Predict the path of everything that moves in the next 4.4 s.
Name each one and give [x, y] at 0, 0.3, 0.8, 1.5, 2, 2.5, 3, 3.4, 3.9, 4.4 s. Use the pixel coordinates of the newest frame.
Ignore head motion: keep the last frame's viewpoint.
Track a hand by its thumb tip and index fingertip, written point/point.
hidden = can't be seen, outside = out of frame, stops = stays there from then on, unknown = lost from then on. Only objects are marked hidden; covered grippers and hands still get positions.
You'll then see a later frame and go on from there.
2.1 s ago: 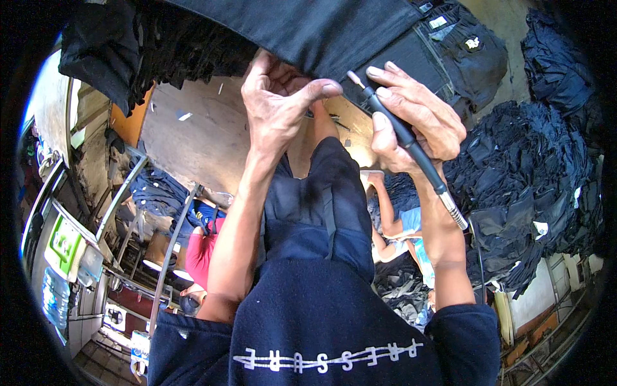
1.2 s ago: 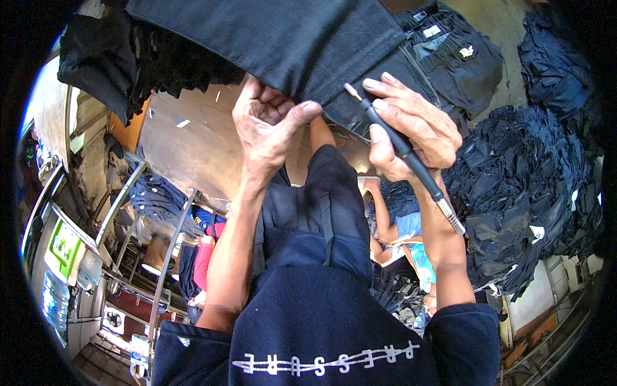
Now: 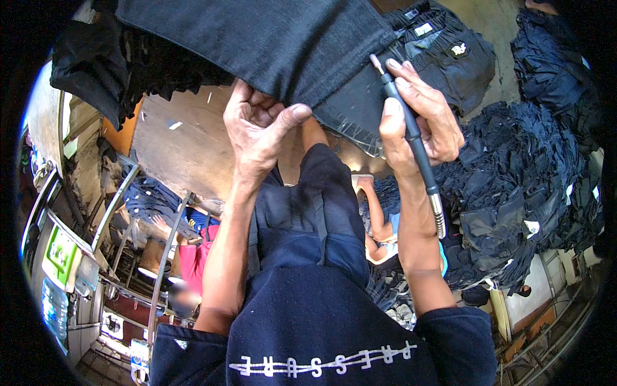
black rotary grinder handpiece: [413, 133] [413, 129] [412, 134] [406, 145] [398, 154] [392, 158] [383, 161] [393, 156] [430, 71] [414, 69]
black denim shorts with white logo: [275, 43] [276, 46] [274, 51] [285, 52] [292, 57] [294, 58] [295, 60] [295, 54] outside outside
left hand: [306, 107]/[269, 65] [307, 107]/[270, 62] [308, 107]/[274, 70] [313, 107]/[278, 63] [315, 108]/[282, 65] [315, 109]/[282, 64] [312, 107]/[282, 64] [306, 108]/[283, 71] unknown
right hand: [391, 98]/[397, 79] [394, 93]/[403, 75] [392, 99]/[402, 83] [385, 113]/[387, 94] [376, 129]/[374, 105] [369, 133]/[367, 112] [354, 140]/[353, 120] [373, 137]/[375, 110] [390, 34]/[429, 15] [399, 30]/[426, 20]

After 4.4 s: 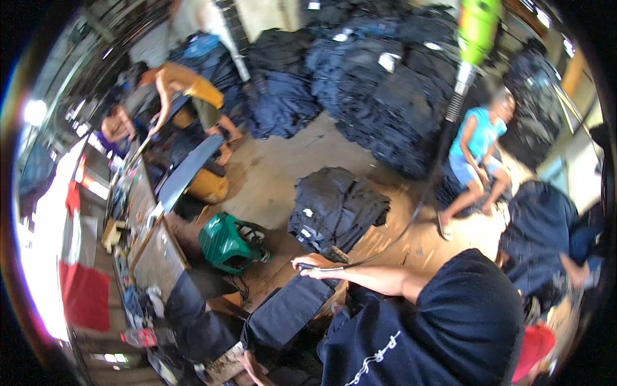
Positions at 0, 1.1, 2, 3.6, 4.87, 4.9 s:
black rotary grinder handpiece: [313, 267] [401, 239] [391, 286] [379, 181] [333, 253] [330, 254]
black denim shorts with white logo: [287, 311] [365, 278] outside [279, 384] stops
black denim shorts with white logo: [337, 205] [337, 205] [337, 205] [338, 191] [303, 286] [301, 285]
left hand: [248, 344]/[240, 348] [341, 298]/[331, 296] outside [366, 212]/[363, 203] [284, 309]/[265, 314] [281, 309]/[264, 312]
right hand: [302, 274]/[296, 267] [380, 238]/[381, 236] [370, 294]/[371, 288] [363, 191]/[365, 178] [314, 267]/[311, 251] [315, 268]/[312, 252]

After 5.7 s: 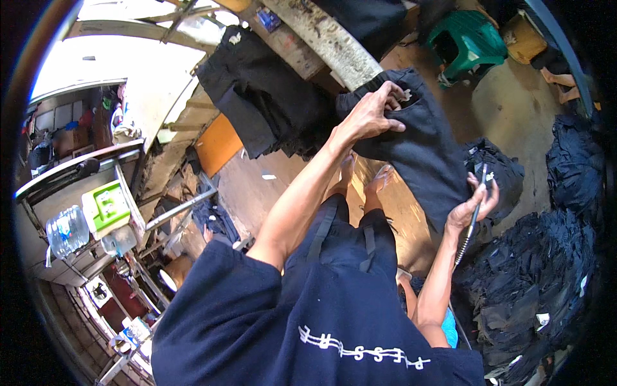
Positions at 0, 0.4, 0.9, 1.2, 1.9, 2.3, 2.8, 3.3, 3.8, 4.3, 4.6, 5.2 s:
black rotary grinder handpiece: [478, 205] [413, 146] [412, 150] [411, 151] [415, 152] [417, 151] [419, 151] [422, 152] [424, 153] [426, 151] [427, 150] [461, 170]
black denim shorts with white logo: [419, 140] [425, 123] [423, 121] [422, 122] [423, 126] [423, 126] [419, 126] [420, 125] [421, 123] [423, 123] [422, 122] [423, 132]
left hand: [404, 129]/[402, 97] [395, 124]/[396, 93] [392, 125]/[395, 90] [391, 124]/[394, 88] [393, 123]/[391, 87] [391, 123]/[389, 86] [390, 124]/[389, 86] [389, 125]/[387, 86] [392, 123]/[386, 87] [390, 126]/[385, 86] [392, 123]/[387, 86] [398, 127]/[376, 75]
right hand: [485, 187]/[489, 179] [405, 130]/[409, 120] [406, 138]/[408, 126] [406, 137]/[408, 126] [407, 139]/[409, 129] [410, 137]/[414, 128] [414, 137]/[418, 127] [416, 137]/[420, 128] [419, 137]/[423, 128] [420, 134]/[426, 126] [422, 132]/[428, 124] [465, 150]/[461, 138]

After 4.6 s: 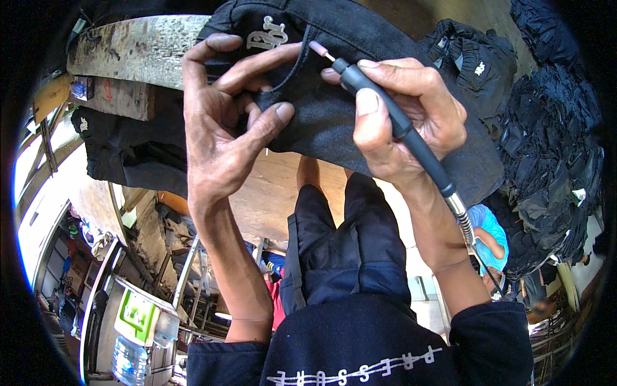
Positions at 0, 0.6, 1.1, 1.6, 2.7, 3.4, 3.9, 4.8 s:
black rotary grinder handpiece: [398, 124] [483, 133] [438, 111] [467, 106] [399, 98] [408, 104] [412, 101] [489, 144]
black denim shorts with white logo: [357, 56] [369, 92] [360, 100] [352, 84] [305, 96] [307, 96] [309, 97] [295, 63]
left hand: [293, 101]/[236, 40] [310, 103]/[177, 54] [310, 70]/[287, 43] [332, 66]/outside [293, 8]/outside [289, 4]/outside [293, 11]/outside [271, 95]/[167, 131]
right hand: [367, 86]/[371, 63] [482, 92]/[455, 57] [393, 77]/[440, 59] [445, 42]/[421, 24] [361, 73]/[349, 48] [374, 80]/[361, 53] [376, 73]/[368, 47] [443, 108]/[462, 90]

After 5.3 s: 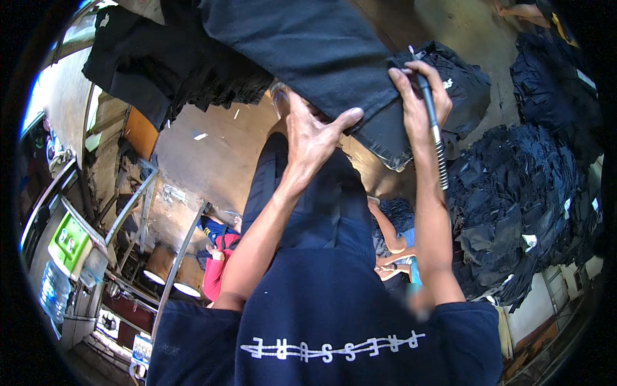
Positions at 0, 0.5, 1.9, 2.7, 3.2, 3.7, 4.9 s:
black rotary grinder handpiece: [429, 104] [437, 120] [392, 164] [402, 157] [395, 160] [388, 164] [393, 160]
black denim shorts with white logo: [308, 53] [319, 64] [347, 99] [343, 97] [344, 97] [345, 97] [341, 85]
left hand: [362, 114]/[316, 76] [355, 130]/[319, 96] [347, 129]/[325, 101] [347, 130]/[323, 99] [345, 130]/[321, 97] [344, 129]/[319, 96] [326, 117]/[324, 112]
right hand: [393, 68]/[409, 64] [420, 73]/[423, 61] [381, 147]/[379, 134] [391, 137]/[393, 121] [384, 143]/[384, 126] [376, 149]/[373, 136] [378, 145]/[376, 131]

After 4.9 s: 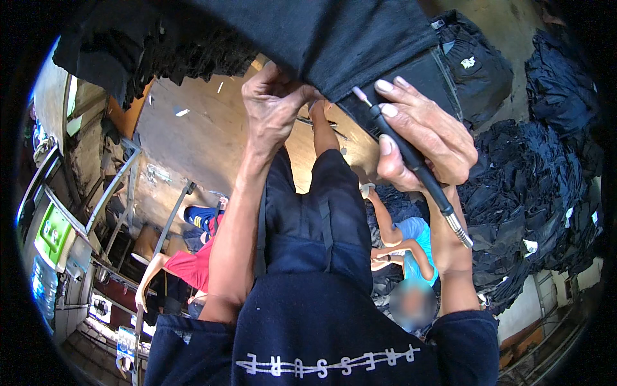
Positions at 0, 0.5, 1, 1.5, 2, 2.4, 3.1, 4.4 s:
black rotary grinder handpiece: [412, 157] [421, 153] [430, 148] [439, 141] [440, 146] [430, 149] [417, 157] [486, 156]
black denim shorts with white logo: [333, 39] [329, 38] [322, 35] [320, 31] [323, 34] [323, 34] [327, 35] [323, 2]
left hand: [308, 84]/[305, 77] [313, 86]/[307, 74] [309, 87]/[304, 76] [311, 85]/[304, 75] [312, 85]/[302, 84] [309, 84]/[303, 78] [311, 85]/[304, 80] [334, 102]/[320, 97]
right hand: [388, 129]/[387, 106] [401, 123]/[403, 102] [411, 114]/[420, 90] [423, 106]/[433, 85] [424, 109]/[432, 86] [415, 120]/[420, 90] [395, 128]/[395, 105] [466, 122]/[480, 120]

